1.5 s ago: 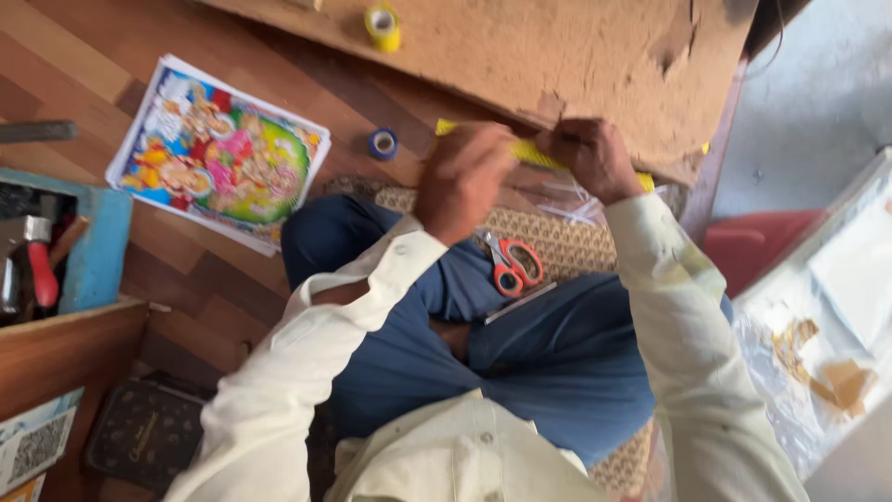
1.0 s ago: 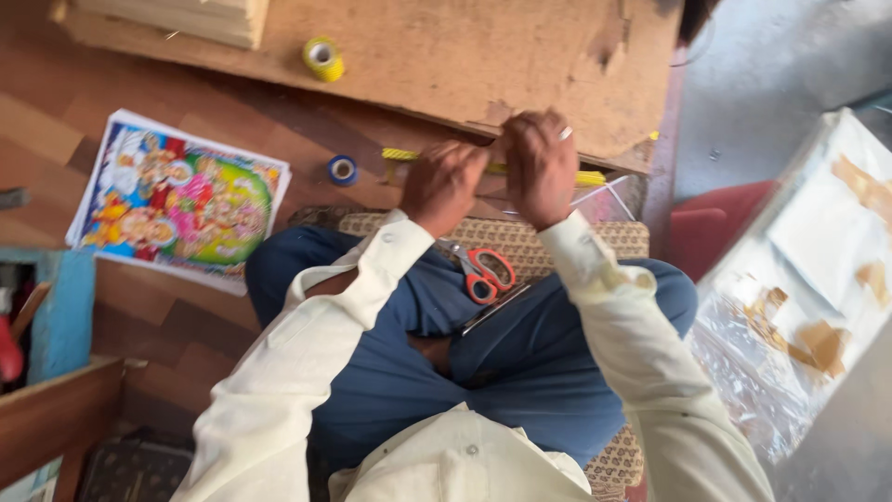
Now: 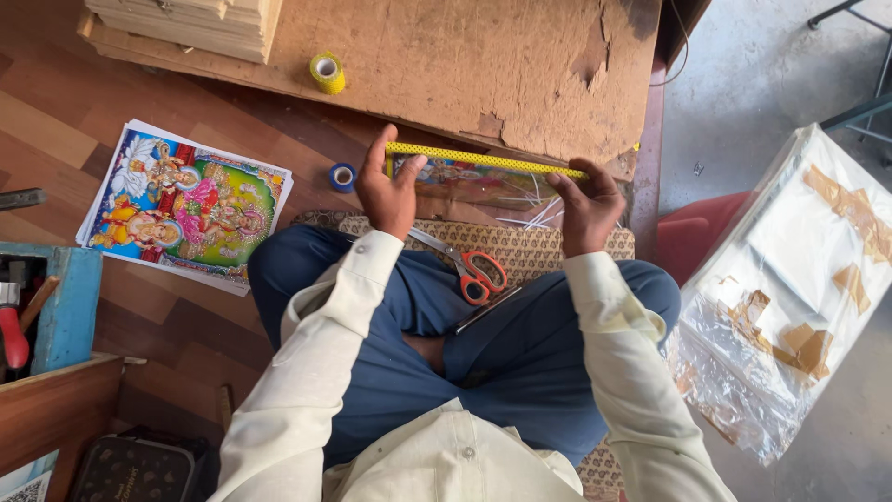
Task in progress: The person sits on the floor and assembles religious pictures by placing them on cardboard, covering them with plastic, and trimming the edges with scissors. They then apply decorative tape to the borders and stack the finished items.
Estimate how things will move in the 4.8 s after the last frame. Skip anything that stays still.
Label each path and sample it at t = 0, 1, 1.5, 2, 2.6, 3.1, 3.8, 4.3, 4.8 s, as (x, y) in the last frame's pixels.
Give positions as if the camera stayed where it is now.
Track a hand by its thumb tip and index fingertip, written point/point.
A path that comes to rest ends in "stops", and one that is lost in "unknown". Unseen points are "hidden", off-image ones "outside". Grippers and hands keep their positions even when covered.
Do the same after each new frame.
yellow-bordered deity picture: (485, 170) (508, 170) (485, 200) (479, 208) (548, 144) (546, 77) outside outside outside
left hand: (422, 154)/(393, 129) (380, 81)/(381, 89) (366, 113)/(374, 116) (368, 116)/(373, 117) (410, 122)/(426, 119) (433, 132)/(433, 98) outside outside outside
right hand: (552, 175)/(571, 161) (611, 204)/(598, 184) (574, 216)/(572, 191) (567, 214)/(554, 211) (559, 231)/(554, 209) (572, 177)/(593, 137) outside outside outside

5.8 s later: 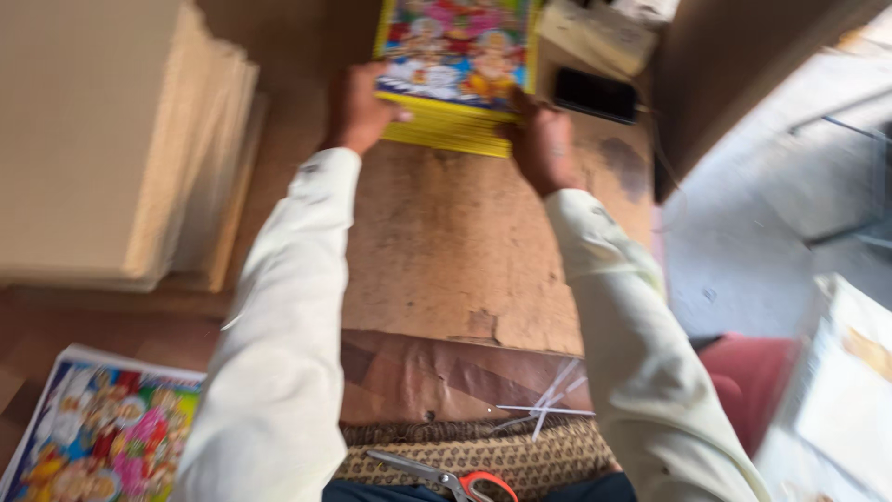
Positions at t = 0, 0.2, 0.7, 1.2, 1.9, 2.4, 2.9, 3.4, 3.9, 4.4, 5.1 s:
plain cardboard backing board: (77, 125) (77, 125) (77, 125) (77, 125) outside outside (495, 257) (448, 300) (463, 312) stops
left hand: (417, 113)/(395, 57) (418, 123)/(374, 37) (407, 381)/(395, 354) (202, 285)/(120, 273) (5, 232)/outside (45, 168)/(15, 162) (434, 370)/(434, 351) (483, 382)/(486, 380) (426, 401)/(426, 392) (432, 359)/(431, 352) (408, 352)/(416, 347)
right hand: (494, 127)/(509, 83) (495, 152)/(525, 78) (487, 452)/(489, 417) (480, 437)/(479, 411) (473, 437)/(473, 412) (473, 435)/(474, 408) (471, 438)/(471, 411) (468, 462)/(468, 449) outside outside outside

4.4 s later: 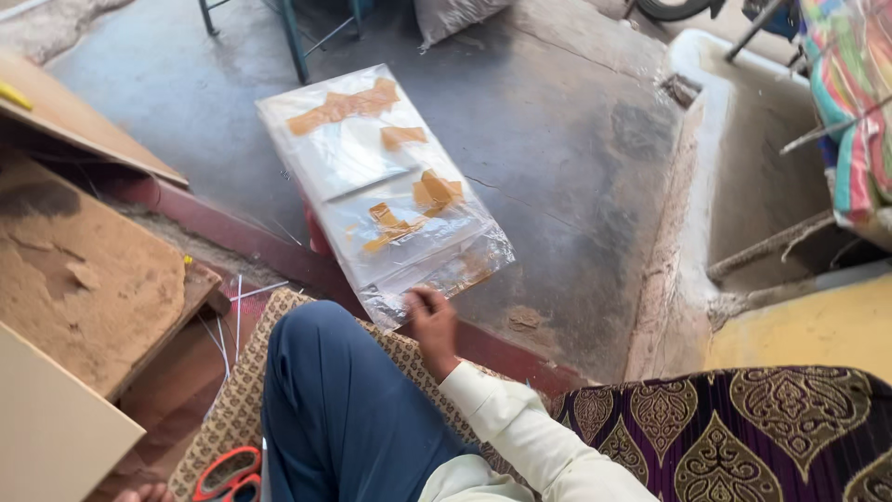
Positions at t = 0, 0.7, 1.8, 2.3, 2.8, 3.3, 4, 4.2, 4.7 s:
orange-handled scissors: (227, 477) (227, 477) (227, 477) (227, 477) (227, 477) (202, 490) stops
left hand: (112, 464)/(113, 460) (69, 495)/(82, 479) outside outside outside outside outside outside outside
right hand: (409, 298)/(411, 292) (302, 366)/(326, 295) (295, 360)/(302, 301) (222, 443)/(200, 419) (227, 456)/(214, 430) (211, 474)/(200, 446) (209, 473)/(200, 444) (218, 466)/(206, 447) (216, 470)/(209, 451)

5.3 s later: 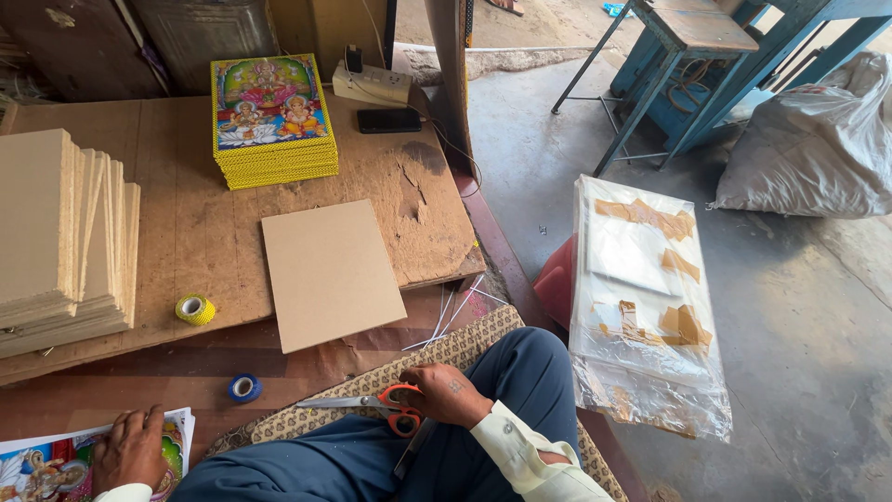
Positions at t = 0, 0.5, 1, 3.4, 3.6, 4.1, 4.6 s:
white-edged deity print: (84, 467) (99, 487) (97, 476) hidden (155, 312) (339, 267) (322, 266)
left hand: (155, 440)/(159, 391) (88, 465)/(85, 434) (43, 455)/(20, 461) unknown
right hand: (403, 401)/(406, 386) (399, 400)/(401, 384) (408, 388)/(397, 384) (230, 389)/(224, 365) (300, 344)/(289, 336) (395, 304)/(393, 305) (390, 312)/(405, 283)

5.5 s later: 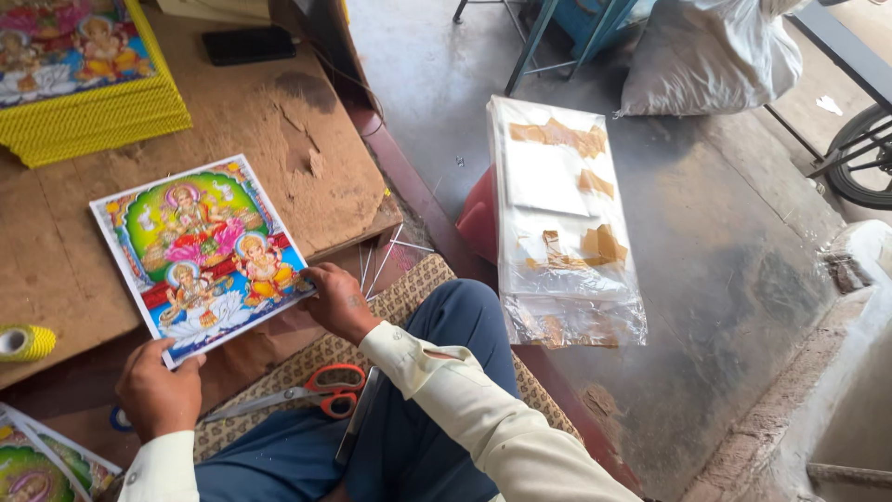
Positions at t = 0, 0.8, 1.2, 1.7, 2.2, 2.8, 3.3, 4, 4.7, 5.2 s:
white-edged deity print: (203, 255) (191, 251) (194, 266) (183, 268) (196, 269) (215, 270) (214, 271) (214, 273) (215, 273) (242, 267)
orange-handled scissors: (309, 392) (309, 392) (310, 390) (325, 411) (347, 374) (343, 367) (342, 368) (341, 369) (338, 374) (346, 351)
left hand: (199, 357)/(172, 346) (177, 346)/(147, 332) (143, 354)/(122, 346) (249, 336)/(255, 338) (286, 312)/(291, 309) (299, 316)/(297, 308) (298, 316)/(298, 309) (296, 318)/(297, 311) (299, 320)/(298, 313) (319, 327)/(322, 317)
right hand: (300, 305)/(301, 272) (324, 338)/(323, 309) (345, 407)/(327, 387) (336, 415)/(328, 424) (343, 381)/(336, 382) (332, 380)/(331, 368) (331, 378)/(330, 369) (328, 381)/(328, 370) (327, 389)/(326, 377) (338, 358)/(337, 365)

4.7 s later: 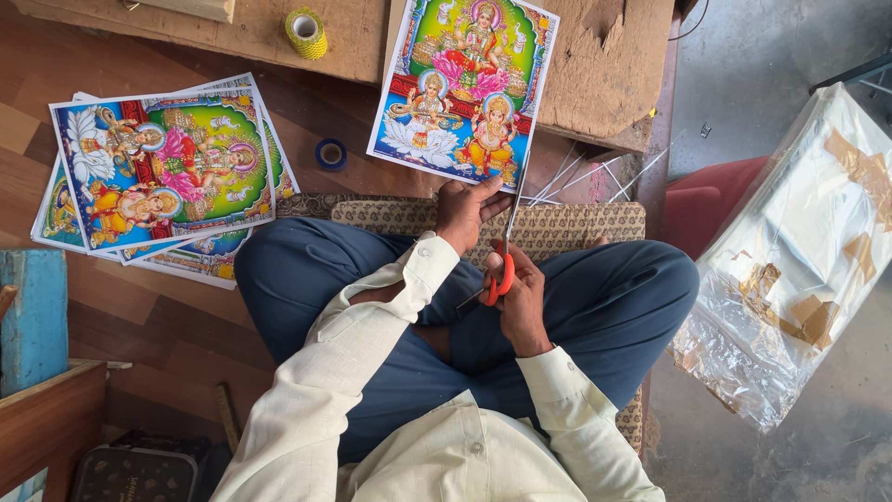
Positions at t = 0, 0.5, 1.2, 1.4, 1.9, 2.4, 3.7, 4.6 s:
white-edged deity print: (464, 88) (489, 99) (494, 101) (493, 101) (494, 102) (493, 109) (489, 138) (491, 144)
orange-handled scissors: (505, 248) (524, 235) (532, 225) (535, 219) (536, 216) (544, 204) (560, 184) (562, 185)
left hand: (497, 180)/(496, 172) (511, 198)/(515, 191) (514, 202)/(513, 197) (514, 206)/(514, 199) (515, 206)/(513, 199) (516, 210)/(514, 201) (506, 237)/(506, 223) (502, 240)/(502, 225)
right hand: (494, 254)/(489, 243) (518, 237)/(505, 241) (528, 227)/(514, 230) (536, 219)/(522, 235) (536, 215)/(523, 231) (540, 202)/(528, 218) (558, 189)/(543, 203) (561, 180)/(547, 191)

